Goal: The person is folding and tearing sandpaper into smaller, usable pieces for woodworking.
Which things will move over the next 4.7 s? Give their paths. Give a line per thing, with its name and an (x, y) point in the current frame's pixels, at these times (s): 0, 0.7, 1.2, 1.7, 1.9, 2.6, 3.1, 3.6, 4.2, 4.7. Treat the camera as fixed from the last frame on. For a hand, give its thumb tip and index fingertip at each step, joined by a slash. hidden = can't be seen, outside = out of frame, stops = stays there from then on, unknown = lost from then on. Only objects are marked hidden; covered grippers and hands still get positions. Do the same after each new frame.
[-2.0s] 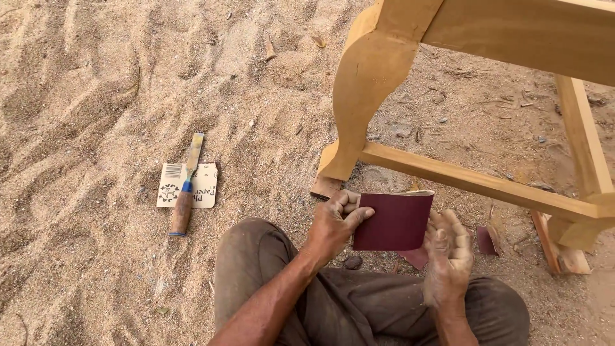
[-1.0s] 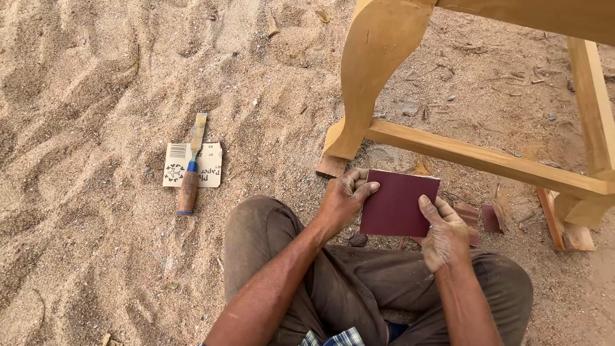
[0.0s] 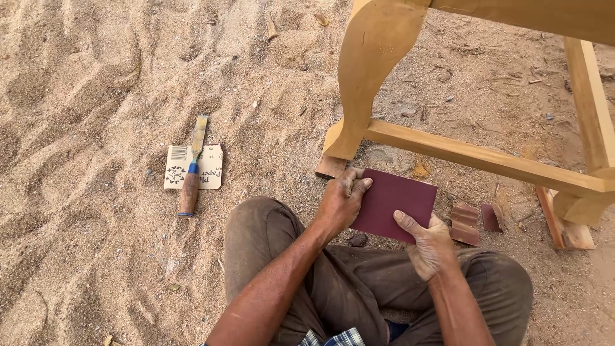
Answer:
maroon sandpaper with printed beige back: (395, 206) (380, 201) (374, 194) (374, 196) (377, 202) (376, 203) (376, 201) (376, 198) (372, 196) (372, 193)
left hand: (367, 182)/(372, 182) (351, 174)/(354, 173) (345, 169)/(348, 167) (342, 169)/(346, 168) (348, 175)/(351, 172) (351, 176)/(354, 173) (350, 176)/(352, 172) (349, 176)/(351, 175) (343, 173)/(345, 170) (341, 173)/(344, 170)
right hand: (399, 215)/(402, 204) (404, 204)/(404, 197) (398, 215)/(395, 214) (407, 221)/(398, 207) (410, 201)/(405, 192) (417, 190)/(411, 185) (407, 200)/(401, 195) (408, 199)/(399, 205) (402, 208)/(391, 215) (409, 208)/(399, 209)

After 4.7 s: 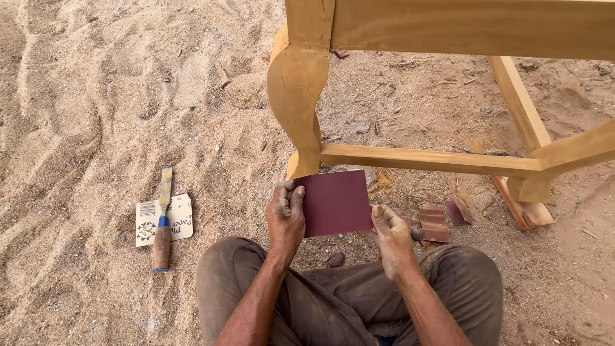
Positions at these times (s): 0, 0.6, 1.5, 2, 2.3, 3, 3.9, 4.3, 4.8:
maroon sandpaper with printed beige back: (334, 203) (346, 226) (342, 242) (340, 237) (340, 230) (341, 242) (341, 238) (342, 241) (355, 244)
left hand: (301, 190)/(304, 187) (342, 206)/(338, 204) (341, 207)/(335, 208) (335, 202)/(335, 207) (323, 193)/(323, 207) (345, 209)/(341, 209) (348, 212)/(329, 191) (352, 218)/(329, 191) (362, 239)/(349, 200)
right hand: (371, 211)/(364, 213) (358, 213)/(361, 210) (357, 216)/(354, 212) (365, 216)/(362, 210) (372, 213)/(369, 215) (358, 212)/(356, 213) (363, 217)/(354, 199) (364, 216)/(354, 202) (373, 213)/(365, 199)

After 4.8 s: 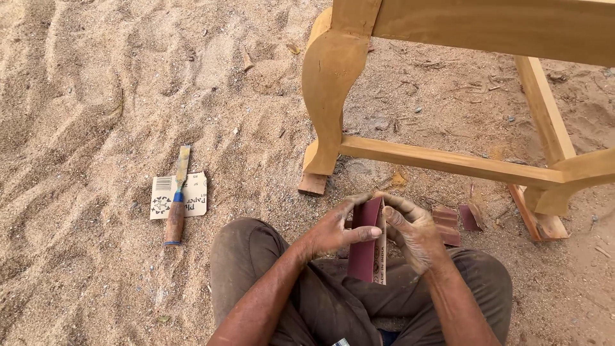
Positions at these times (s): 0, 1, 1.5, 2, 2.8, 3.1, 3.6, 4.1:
maroon sandpaper with printed beige back: (368, 240) (412, 243) (397, 237) (397, 236) (410, 253) (413, 250) (407, 238) (411, 236)
sandpaper piece with barcode on beige back: hidden (341, 253) (332, 273) (334, 267) (336, 264) (328, 258) (328, 233) (325, 225)
left hand: (377, 236)/(364, 196) (376, 215)/(366, 212) (368, 208)/(361, 210) (366, 212)/(356, 214) (363, 221)/(356, 234) (330, 241)/(325, 233) (316, 204)/(314, 210) (300, 197)/(299, 204)
right hand: (390, 211)/(381, 196) (384, 216)/(382, 210) (380, 212)/(378, 208) (378, 218)/(375, 211) (393, 218)/(387, 217) (410, 231)/(410, 228) (415, 217)/(415, 216) (426, 214)/(422, 211)

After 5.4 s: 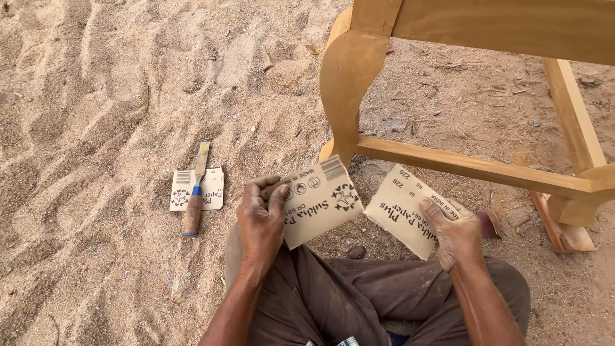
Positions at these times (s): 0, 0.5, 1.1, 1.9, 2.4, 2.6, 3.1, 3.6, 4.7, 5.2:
chisel with wooden handle and blue collar: (197, 190) (197, 190) (209, 184) (175, 167) (205, 157) (195, 159) (185, 168) stops
maroon sandpaper with printed beige back: (411, 211) (371, 219) (298, 181) (241, 191) (251, 177) (275, 164) (314, 160) (371, 211) (386, 209) (383, 211)
sandpaper piece with barcode on beige back: (317, 203) (303, 203) (237, 157) (204, 166) (189, 177) stops
left hand: (282, 189)/(273, 179) (272, 196)/(270, 183) (226, 211)/(205, 210) (188, 191)/(171, 194) (211, 181)/(195, 173) (208, 175)/(188, 169) (291, 156)/(290, 153) (348, 183)/(349, 176) (369, 203)/(370, 191) (365, 201)/(368, 193)
right hand: (429, 203)/(435, 199) (385, 194)/(377, 185) (285, 153)/(285, 156) (235, 167)/(243, 170) (247, 162)/(249, 160) (279, 153)/(280, 145) (341, 160)/(341, 148) (394, 223)/(392, 188) (404, 200)/(406, 182) (397, 202)/(393, 193)

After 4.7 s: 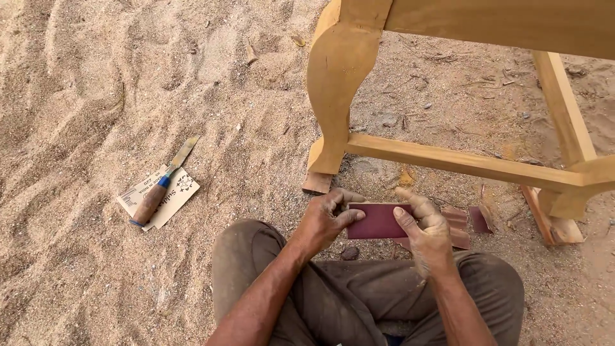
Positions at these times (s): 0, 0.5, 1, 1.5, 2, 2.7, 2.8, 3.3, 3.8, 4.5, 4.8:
maroon sandpaper with printed beige back: (380, 220) (376, 221) (368, 235) (360, 206) (366, 213) (371, 237) (374, 237) (382, 236) (378, 229) (382, 197) (380, 203)
left hand: (361, 214)/(362, 201) (357, 212)/(360, 204) (358, 219)/(362, 207) (352, 203)/(350, 204) (356, 207)/(345, 212) (366, 220)/(362, 223) (368, 221)/(363, 224) (366, 225)/(371, 222) (360, 214)/(360, 216) (352, 197)/(353, 184) (361, 192)/(363, 188)
right hand: (398, 210)/(399, 190) (390, 211)/(386, 201) (371, 227)/(370, 208) (374, 206)/(374, 200) (373, 206)/(383, 187) (382, 216)/(377, 217) (386, 213)/(378, 217) (402, 208)/(389, 213) (398, 206)/(383, 208) (399, 192)/(399, 179) (391, 200)/(388, 185)

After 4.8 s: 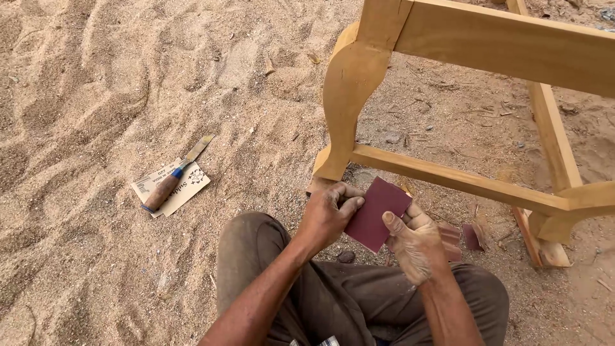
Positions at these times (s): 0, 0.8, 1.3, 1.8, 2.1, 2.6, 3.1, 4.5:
maroon sandpaper with printed beige back: (378, 214) (368, 225) (374, 226) (371, 228) (371, 239) (368, 236) (370, 242) (365, 240)
left hand: (361, 202)/(363, 198) (355, 203)/(357, 205) (359, 200)/(360, 206) (358, 213)/(359, 210) (359, 226)/(362, 219) (362, 225)/(361, 197) (366, 227)/(363, 208) (355, 232)/(354, 227)
right hand: (388, 212)/(387, 197) (380, 218)/(381, 209) (371, 228)/(369, 222) (369, 228)/(365, 221) (389, 242)/(374, 203) (379, 228)/(369, 216) stops

